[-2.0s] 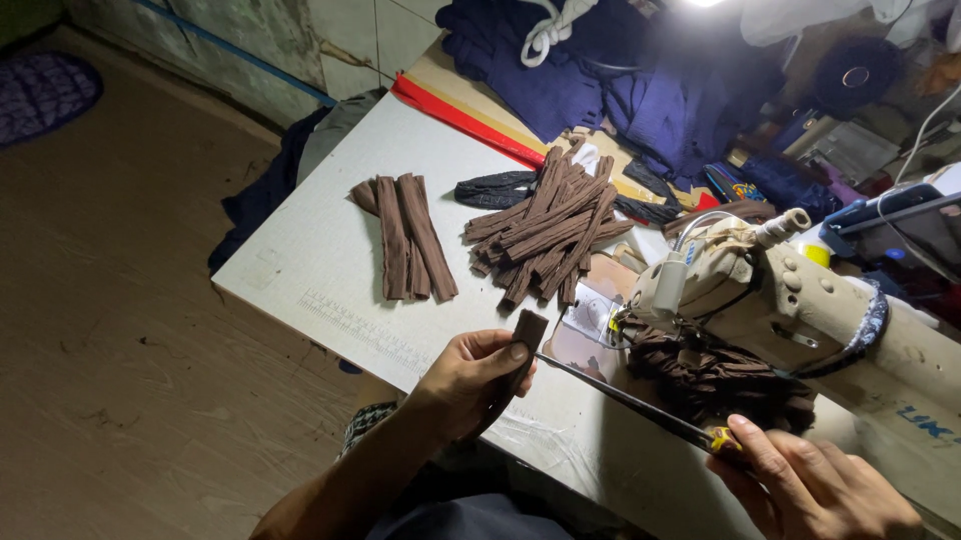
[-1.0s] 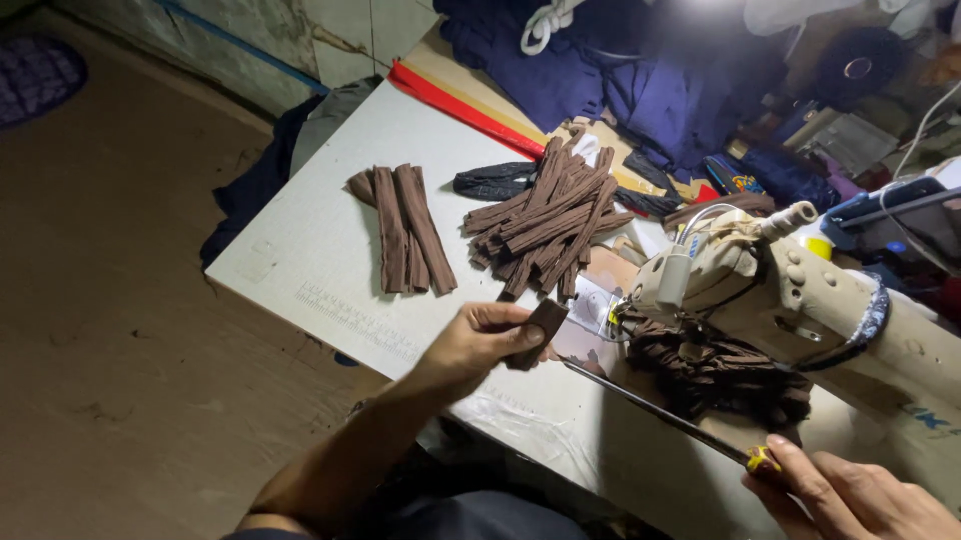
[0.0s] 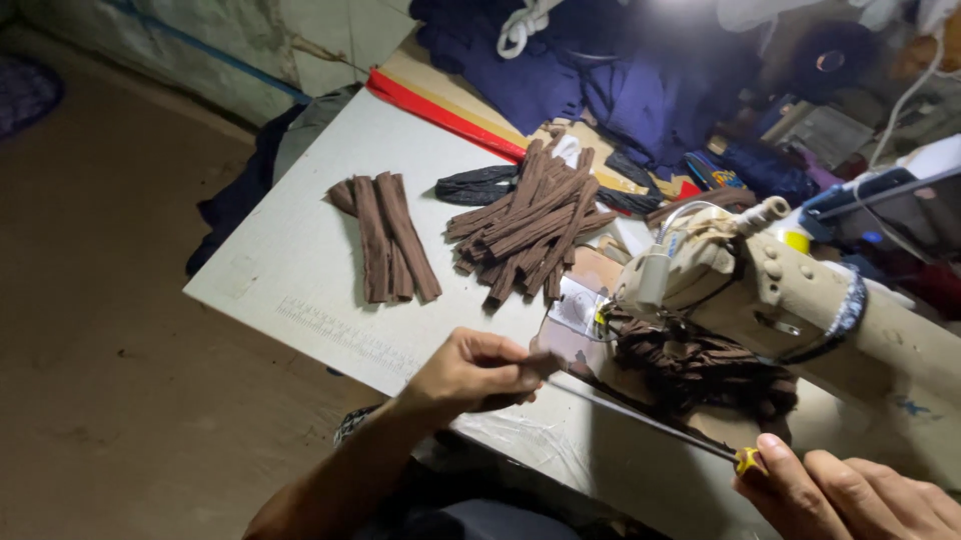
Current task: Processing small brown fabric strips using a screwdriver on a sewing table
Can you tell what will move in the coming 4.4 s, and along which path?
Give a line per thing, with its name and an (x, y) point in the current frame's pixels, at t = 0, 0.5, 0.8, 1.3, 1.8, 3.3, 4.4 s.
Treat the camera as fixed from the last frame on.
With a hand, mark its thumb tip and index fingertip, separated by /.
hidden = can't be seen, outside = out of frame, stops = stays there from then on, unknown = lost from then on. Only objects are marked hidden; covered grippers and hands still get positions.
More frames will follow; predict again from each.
yellow-handled screwdriver: (694, 440) (697, 431) (699, 428) (693, 434) (686, 434) (723, 454) (714, 438)
brown fabric strip: (518, 375) (538, 383) (536, 374) (509, 388) (522, 376) (575, 400) (565, 409)
left hand: (532, 382)/(542, 376) (556, 395)/(576, 383) (542, 385)/(557, 363) (536, 384)/(550, 365) (528, 389)/(538, 361) (597, 417)/(610, 405) (585, 407)/(604, 402)
right hand: (743, 473)/(769, 434) (738, 452)/(751, 415) (741, 456)/(763, 421) (744, 470)/(764, 422) (740, 471)/(759, 426) (776, 481)/(796, 443) (757, 467)/(774, 427)

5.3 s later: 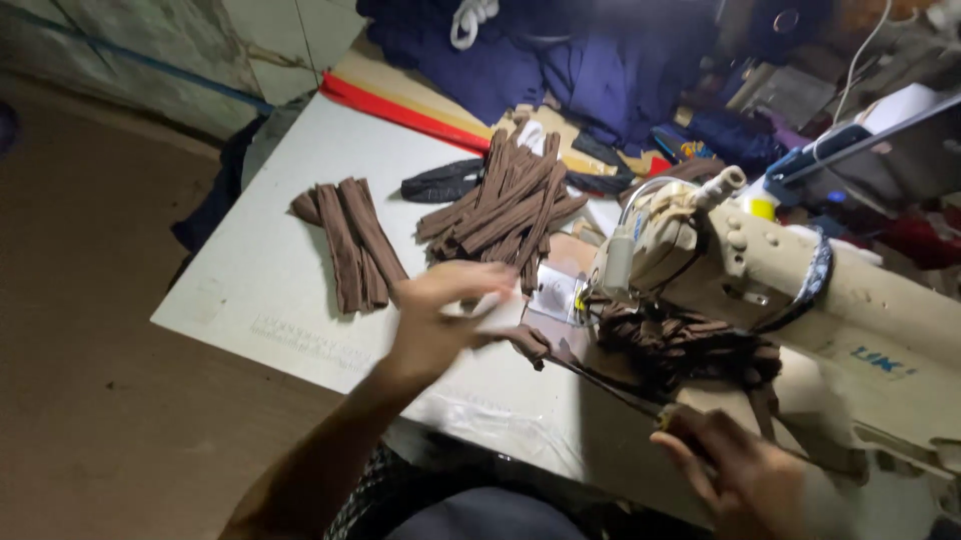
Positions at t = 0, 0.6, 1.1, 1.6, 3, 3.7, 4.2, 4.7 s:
yellow-handled screwdriver: (637, 403) (540, 413) (525, 400) (527, 387) (535, 395) (558, 398) (759, 404) (653, 421)
brown fabric strip: (521, 341) (502, 286) (479, 294) (506, 325) (368, 295) (506, 425) (631, 449) (493, 332)
left hand: (518, 318)/(514, 304) (488, 305)/(525, 334) (479, 303)/(516, 328) (503, 348)/(531, 373) (345, 282)/(390, 292) (500, 427)/(494, 446) (387, 414)/(362, 427) (526, 309)/(539, 315)
right hand: (662, 444)/(673, 413) (554, 457)/(538, 433) (545, 450)/(522, 435) (535, 434)/(516, 424) (522, 459)/(538, 449) (497, 443)/(511, 418) (635, 452)/(670, 448) (557, 478)/(594, 483)

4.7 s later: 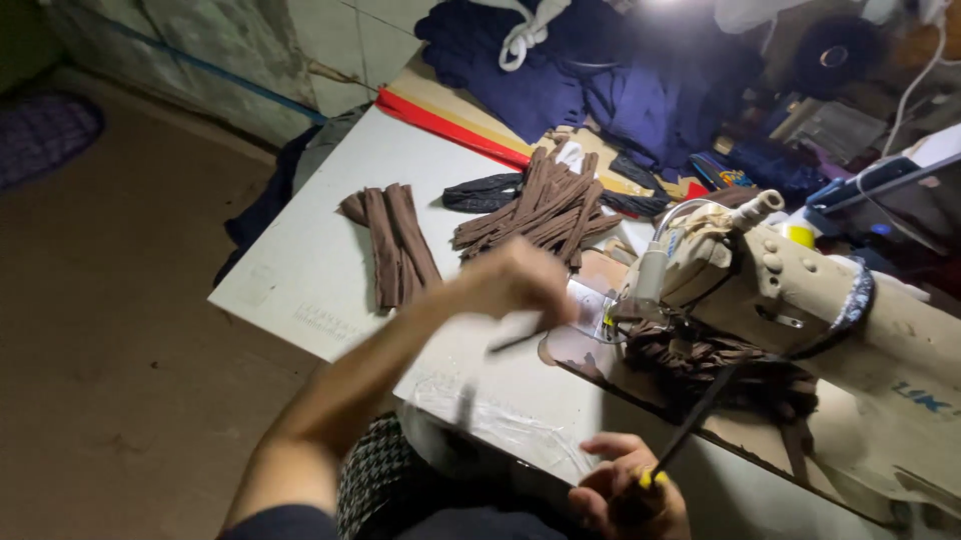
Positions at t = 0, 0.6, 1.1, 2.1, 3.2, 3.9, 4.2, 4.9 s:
yellow-handled screwdriver: (679, 440) (582, 422) (646, 430) (670, 412) (687, 436) (642, 428) (607, 390) (542, 409)
brown fabric strip: (414, 240) (424, 256) (504, 377) (496, 363) (522, 394) (517, 390) (496, 285) (527, 271)
left hand: (559, 313)/(571, 319) (437, 270)/(443, 267) (504, 366)/(508, 341) (503, 356)/(501, 327) (554, 418)/(564, 401) (560, 418)/(559, 400) (507, 318)/(532, 334) (521, 322)/(549, 356)
right hand: (578, 488)/(614, 497) (558, 489)/(562, 468) (691, 470)/(691, 422) (723, 443)/(739, 397) (744, 465)/(759, 424) (686, 442)/(694, 417) (627, 443)/(636, 408) (560, 445)/(533, 449)

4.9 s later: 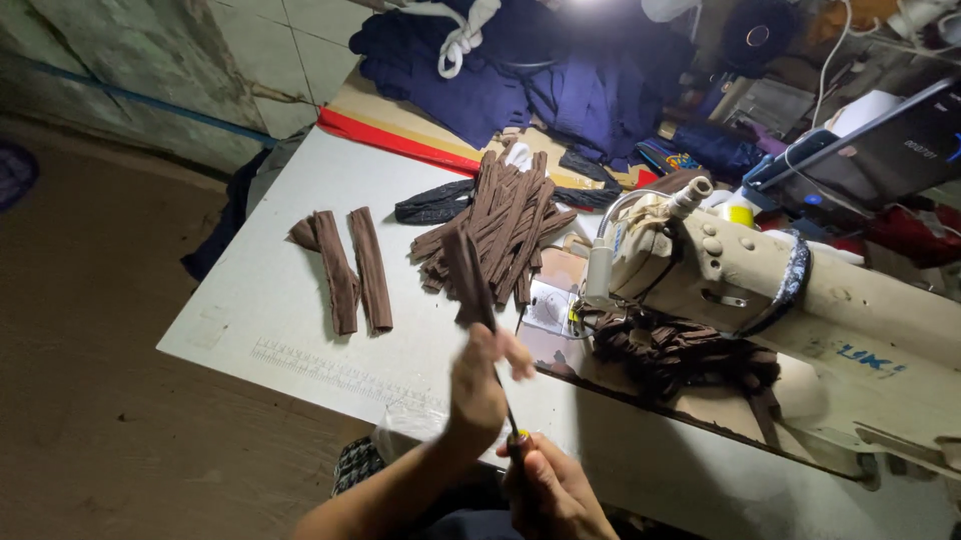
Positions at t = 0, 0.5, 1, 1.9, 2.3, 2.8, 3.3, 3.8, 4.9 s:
yellow-handled screwdriver: (510, 417) (535, 417) (536, 409) (480, 427) (578, 409) (613, 413) (643, 422) (569, 407) (618, 394)
brown fabric strip: (470, 285) (516, 333) (515, 343) (373, 323) (522, 429) (538, 466) (498, 186) (553, 262) (553, 262)
brown fabric strip: (371, 270) (371, 270) (371, 270) (371, 270) (371, 270) (371, 270) (371, 270) (373, 269) (447, 381)
left hand: (474, 336)/(507, 365) (516, 345)/(542, 382) (525, 361)/(544, 395) (374, 308)/(406, 318) (500, 439)/(499, 463) (458, 501)/(457, 495) (521, 205)/(528, 188) (371, 230)/(352, 235) (469, 360)/(472, 353)
right hand: (531, 452)/(506, 459) (556, 461)/(526, 450) (553, 454)/(530, 452) (526, 480)/(500, 478) (519, 451)/(553, 431) (566, 474)/(586, 447) (560, 492)/(596, 490) (536, 483)/(546, 474) (675, 413)/(685, 379)

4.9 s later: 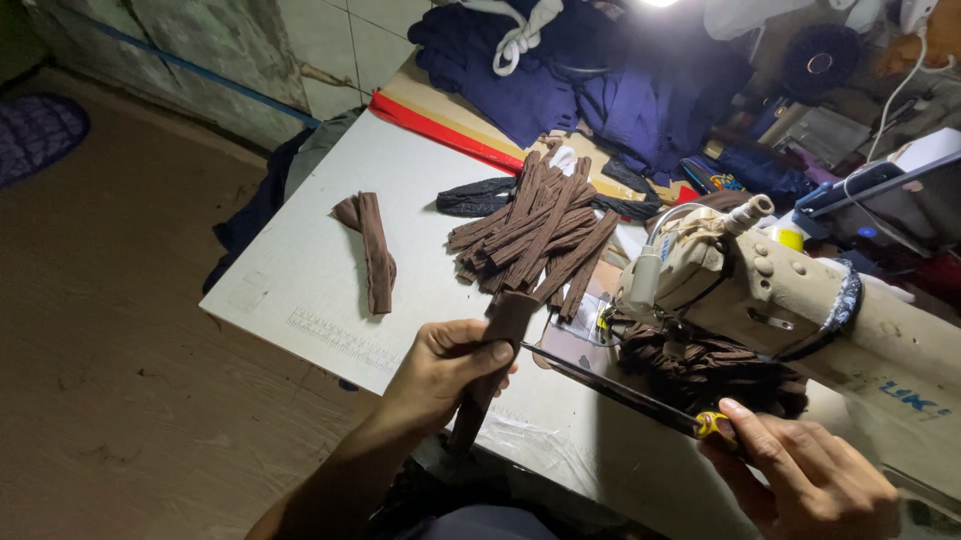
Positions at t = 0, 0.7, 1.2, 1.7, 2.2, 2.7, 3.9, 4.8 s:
yellow-handled screwdriver: (653, 402) (654, 405) (663, 416) (684, 452) (665, 472) (589, 400) (560, 395) (546, 399)
brown fabric strip: (488, 368) (495, 362) (502, 365) (546, 407) (562, 421) (515, 313) (555, 327) (527, 322)
left hand: (508, 351)/(510, 345) (504, 339)/(509, 338) (511, 361)/(520, 356) (570, 440)/(580, 416) (573, 457)/(587, 445) (508, 302)/(538, 324) (556, 352)/(577, 387) (518, 313)/(548, 313)
right hand: (710, 427)/(726, 394) (710, 419)/(721, 399) (722, 450)/(736, 409) (734, 469)/(748, 440) (720, 485)/(730, 459) (613, 452)/(622, 419) (570, 427)/(556, 452) (566, 440)/(536, 442)

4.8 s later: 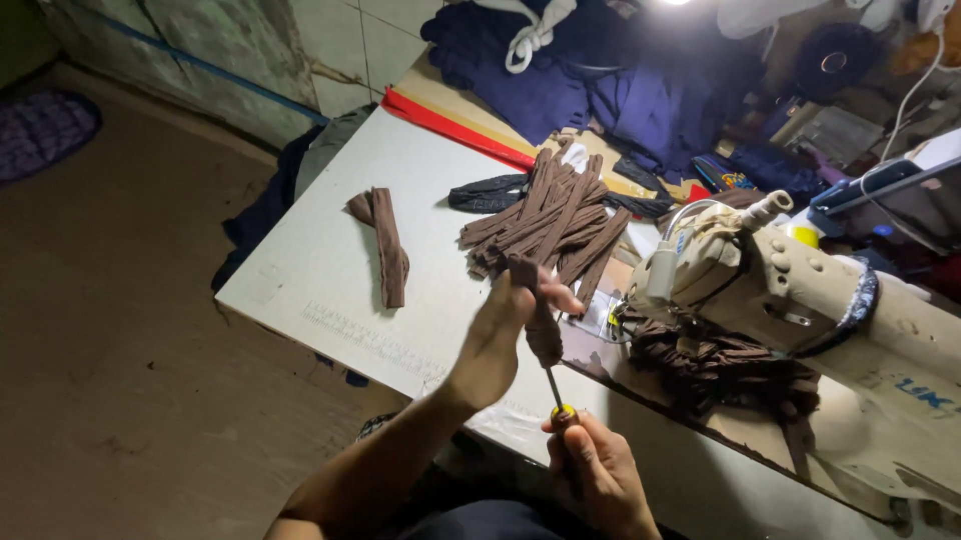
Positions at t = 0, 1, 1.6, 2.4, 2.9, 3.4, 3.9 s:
yellow-handled screwdriver: (556, 390) (530, 409) (878, 443) (670, 404) (584, 413) (648, 397) (646, 399)
brown fabric strip: (538, 312) (393, 283) (708, 452) (607, 201) stops
brown fabric strip: (363, 210) (363, 210) (363, 210) (360, 210) (445, 240) (494, 345) (499, 345)
left hand: (531, 301)/(560, 302) (398, 264)/(415, 260) (482, 432)/(453, 434) (390, 176)/(360, 202) (448, 260)/(448, 243) (503, 342)/(504, 320) (508, 340)/(503, 319)
right hand: (575, 429)/(545, 432) (550, 456)/(547, 478) (738, 483)/(764, 470) (582, 476)/(621, 479) (607, 460)/(608, 432) (703, 413)/(708, 392) (701, 410)/(703, 390)

